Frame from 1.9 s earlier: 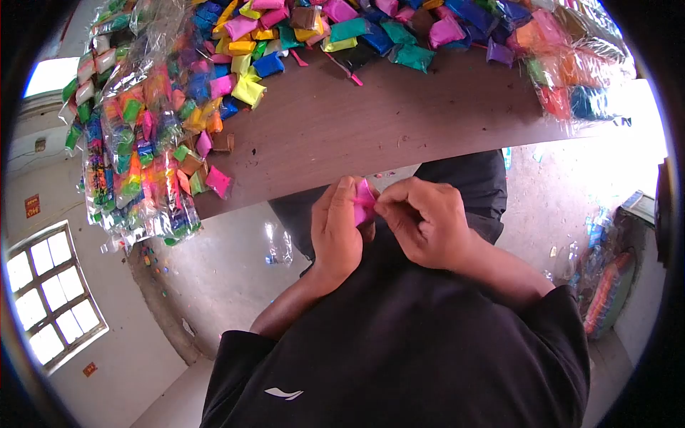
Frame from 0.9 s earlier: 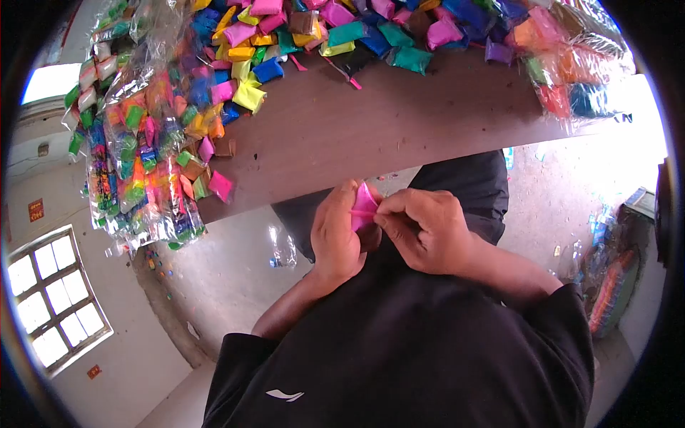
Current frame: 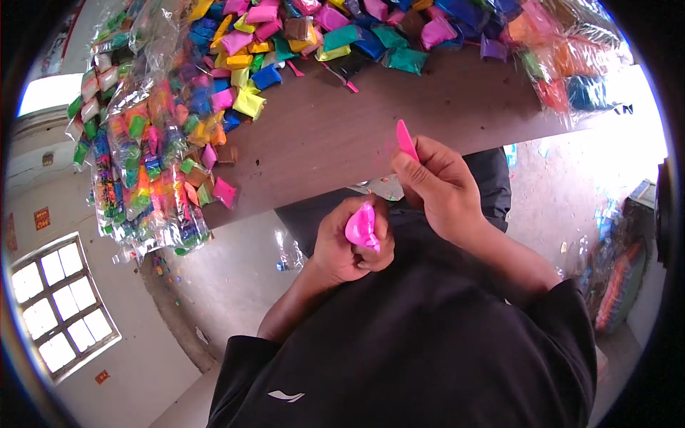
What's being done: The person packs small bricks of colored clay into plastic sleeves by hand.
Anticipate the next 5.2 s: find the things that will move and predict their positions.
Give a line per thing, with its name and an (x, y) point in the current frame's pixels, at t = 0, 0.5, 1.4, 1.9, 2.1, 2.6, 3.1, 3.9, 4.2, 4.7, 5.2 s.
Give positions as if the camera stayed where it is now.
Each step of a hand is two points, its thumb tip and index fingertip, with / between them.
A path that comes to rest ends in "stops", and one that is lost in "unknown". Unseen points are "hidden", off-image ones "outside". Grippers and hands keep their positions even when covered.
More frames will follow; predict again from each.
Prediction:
pink clay packet: (362, 226) (361, 191) (367, 194) (369, 188) (370, 196) (367, 188) (367, 190) (347, 198) (373, 216) (375, 219) (401, 210)
pink plastic clay knife: (407, 143) (372, 186) (389, 196) (401, 173) (398, 173) hidden hidden (516, 102) (413, 119) (480, 71) (389, 89)
left hand: (361, 199)/(373, 235) (334, 175)/(368, 176) (343, 183)/(360, 176) (345, 183)/(361, 176) (354, 182)/(368, 177) (343, 173)/(361, 169) (343, 178)/(357, 175) (334, 193)/(354, 184) (377, 212)/(387, 202) (388, 222)/(387, 205) (414, 219)/(409, 199)
right hand: (398, 159)/(398, 182) (387, 200)/(390, 194) (370, 201)/(377, 189) (373, 194)/(388, 192) (376, 185)/(387, 190) (384, 207)/(389, 198) (388, 203)/(392, 200) (516, 114)/(514, 110) (422, 128)/(416, 119) (481, 85)/(483, 81) (400, 96)/(396, 88)

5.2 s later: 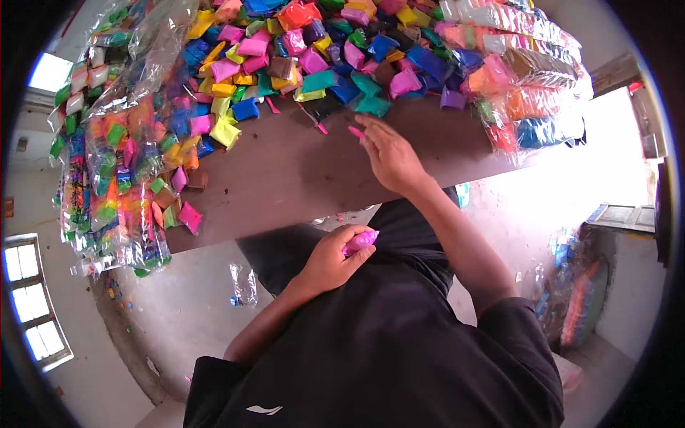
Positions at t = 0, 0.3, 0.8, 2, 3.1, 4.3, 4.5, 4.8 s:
pink clay packet: (361, 242) (351, 251) (353, 256) (410, 152) (382, 217) (344, 238) (353, 232) (408, 206)
pink plastic clay knife: (356, 133) (313, 159) (335, 185) hidden (387, 232) (355, 241) (364, 228) (423, 204)
long thin pink sculpting tool: (312, 120) (308, 124) (287, 132) stops
left hand: (373, 249)/(368, 231) (362, 256)/(359, 240) (359, 261)/(359, 250) (304, 203)/(274, 174) (351, 182)/(335, 151) (233, 258)/(223, 255) (271, 258)/(256, 242) (331, 253)/(324, 235)
right hand: (366, 140)/(363, 132) (326, 162)/(323, 149) (345, 198)/(343, 182) (415, 160)/(408, 158) (387, 231)/(384, 234) (354, 249)/(349, 251) (362, 238)/(356, 242) (418, 211)/(402, 217)

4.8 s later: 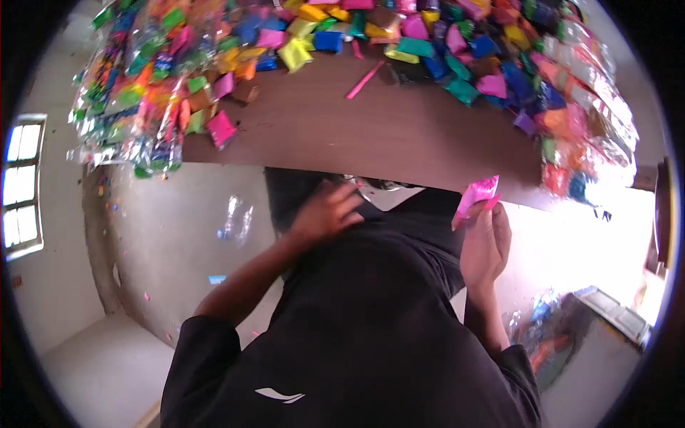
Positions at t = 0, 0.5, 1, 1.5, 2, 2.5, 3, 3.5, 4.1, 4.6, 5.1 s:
pink clay packet: (476, 199) (532, 224) (437, 212) (383, 185) (378, 195) (382, 194) (387, 197) (386, 197) (389, 199) (380, 201) (385, 204)
pink plastic clay knife: (491, 203) (534, 241) (454, 232) (412, 202) (392, 197) (388, 204) (383, 211) (393, 199) (403, 184) (391, 201) (394, 205)
left hand: (357, 218)/(356, 197) (410, 200)/(406, 192) (440, 201)/(457, 198) (363, 160)/(401, 168) (352, 165)/(386, 181) (362, 172)/(386, 181) (370, 173)/(391, 176) (368, 176)/(390, 176) (371, 172)/(403, 183) (365, 173)/(384, 186) (370, 177)/(388, 189)
right hand: (486, 207)/(466, 207) (546, 238)/(538, 219) (456, 241)/(438, 244) (413, 212)/(414, 211) (399, 217)/(403, 211) (393, 225)/(396, 216) (397, 220)/(400, 217) (394, 224)/(398, 219) (413, 201)/(417, 192) (401, 219)/(405, 208) (400, 230)/(404, 219)

